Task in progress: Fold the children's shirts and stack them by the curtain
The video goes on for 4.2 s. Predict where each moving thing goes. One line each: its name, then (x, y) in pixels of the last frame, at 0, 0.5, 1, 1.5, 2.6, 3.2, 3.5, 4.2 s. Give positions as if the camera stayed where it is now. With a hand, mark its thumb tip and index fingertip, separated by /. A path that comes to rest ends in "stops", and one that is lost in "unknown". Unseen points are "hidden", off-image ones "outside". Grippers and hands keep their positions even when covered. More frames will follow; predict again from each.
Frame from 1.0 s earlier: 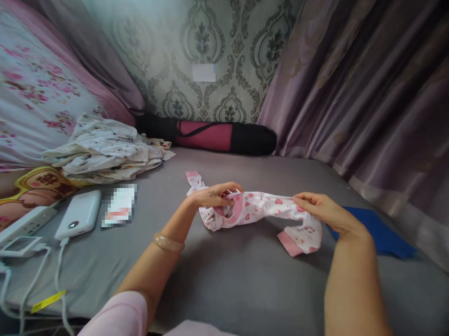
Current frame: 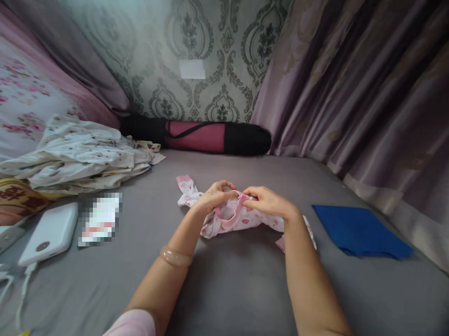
pink and white patterned children's shirt: (237, 217) (254, 198) (258, 197) (244, 199) (224, 171) (245, 158) (235, 168) (251, 173)
left hand: (239, 193)/(236, 189) (240, 188)/(235, 189) (239, 194)/(235, 197) (221, 177)/(219, 180) (198, 100)/(197, 110) (219, 101)/(220, 111) (217, 105)/(216, 110) (226, 101)/(228, 108)
right hand: (245, 203)/(240, 200) (276, 184)/(275, 184) (277, 182)/(273, 179) (275, 183)/(271, 178) (297, 129)/(283, 134) (296, 128)/(284, 137) (291, 125)/(284, 131) (320, 120)/(308, 130)

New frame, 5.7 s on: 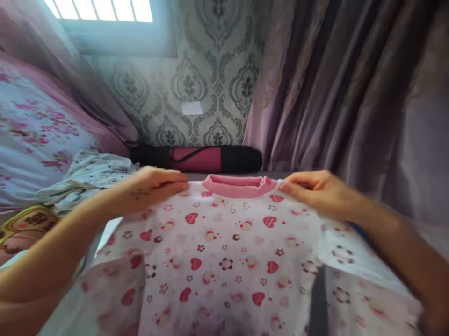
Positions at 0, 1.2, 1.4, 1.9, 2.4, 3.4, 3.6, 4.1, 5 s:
pink and white patterned children's shirt: (228, 266) (222, 244) (222, 246) (223, 239) (228, 235) (224, 234) (226, 234) (228, 233) (224, 232)
left hand: (192, 193)/(193, 196) (210, 194)/(210, 194) (216, 193)/(215, 194) (216, 192)/(213, 192) (246, 201)/(250, 199) (253, 206)/(252, 199) (255, 207)/(252, 198) (259, 211)/(255, 198) (261, 213)/(259, 202)
right hand: (282, 188)/(278, 194) (240, 194)/(240, 192) (235, 193)/(235, 193) (258, 196)/(257, 198) (278, 229)/(288, 234) (307, 223)/(307, 222) (308, 219)/(309, 219) (317, 212)/(325, 204) (277, 200)/(273, 201)

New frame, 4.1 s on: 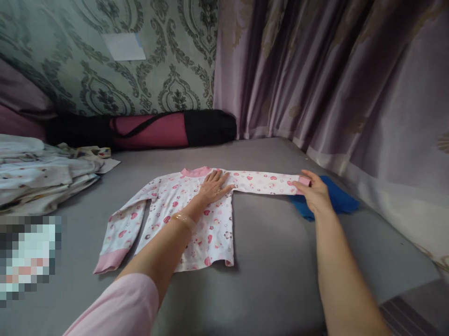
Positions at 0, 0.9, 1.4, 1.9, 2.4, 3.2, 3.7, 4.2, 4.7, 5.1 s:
left hand: (232, 187)/(228, 173) (234, 190)/(233, 177) (234, 190)/(233, 178) (234, 191)/(232, 177) (194, 178)/(198, 171) (223, 283)/(228, 264) (230, 261)/(229, 263) (256, 257)/(252, 261) (149, 235)/(153, 228) (122, 217)/(115, 221)
right hand: (292, 182)/(300, 172) (252, 173)/(249, 174) (236, 168)/(233, 168) (248, 182)/(252, 175) (249, 182)/(254, 175) (229, 215)/(236, 224) (240, 189)/(233, 188) (245, 187)/(237, 187) (215, 216)/(220, 198) (216, 215)/(222, 197)

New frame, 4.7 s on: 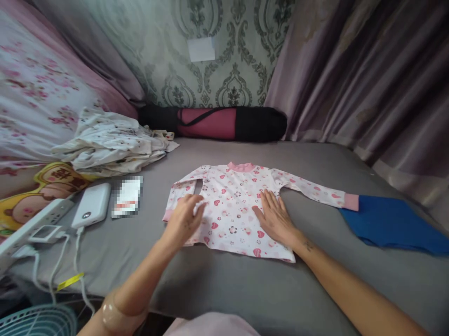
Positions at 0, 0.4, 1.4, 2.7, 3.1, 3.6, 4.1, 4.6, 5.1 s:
left hand: (204, 205)/(205, 201) (181, 188)/(176, 189) (182, 170)/(184, 169) unknown
right hand: (254, 208)/(261, 193) (255, 207)/(261, 193) (229, 164)/(229, 165) (204, 171)/(210, 163) (202, 172)/(209, 164) (202, 170)/(207, 163) (257, 222)/(254, 205) (284, 243)/(289, 246) (283, 240)/(280, 229)

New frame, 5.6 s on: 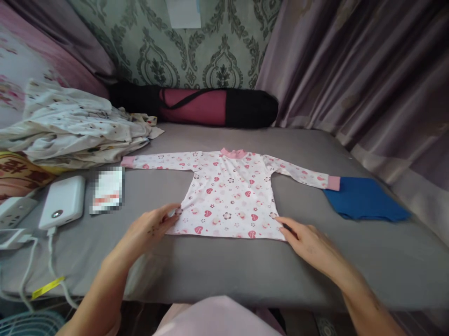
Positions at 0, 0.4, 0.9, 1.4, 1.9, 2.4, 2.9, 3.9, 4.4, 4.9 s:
left hand: (177, 217)/(180, 209) (223, 184)/(225, 175) (225, 175)/(226, 171) (220, 154)/(222, 151) (221, 152)/(222, 152) (220, 150)/(218, 150) (219, 150)/(216, 150) (220, 150)/(218, 151) (217, 134)/(218, 134) (226, 115)/(227, 113)
right hand: (284, 228)/(275, 221) (248, 188)/(244, 180) (242, 181)/(239, 175) (246, 153)/(242, 153) (246, 153)/(244, 153) (247, 150)/(248, 149) (248, 152)/(246, 150) (250, 149)/(247, 147) (281, 136)/(281, 135) (270, 211)/(280, 218)

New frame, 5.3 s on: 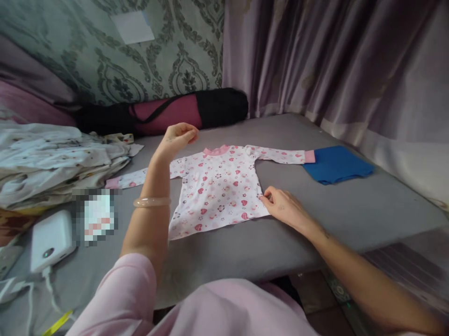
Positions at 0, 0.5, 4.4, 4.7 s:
pink and white patterned children's shirt: (219, 187) (222, 187) (227, 194) (226, 196)
left hand: (198, 135)/(199, 136) (203, 213)/(207, 197) (200, 154)/(200, 155) (196, 156)/(190, 149)
right hand: (262, 198)/(265, 200) (266, 203)/(259, 199) (243, 140)/(241, 140) (233, 149)/(240, 144)

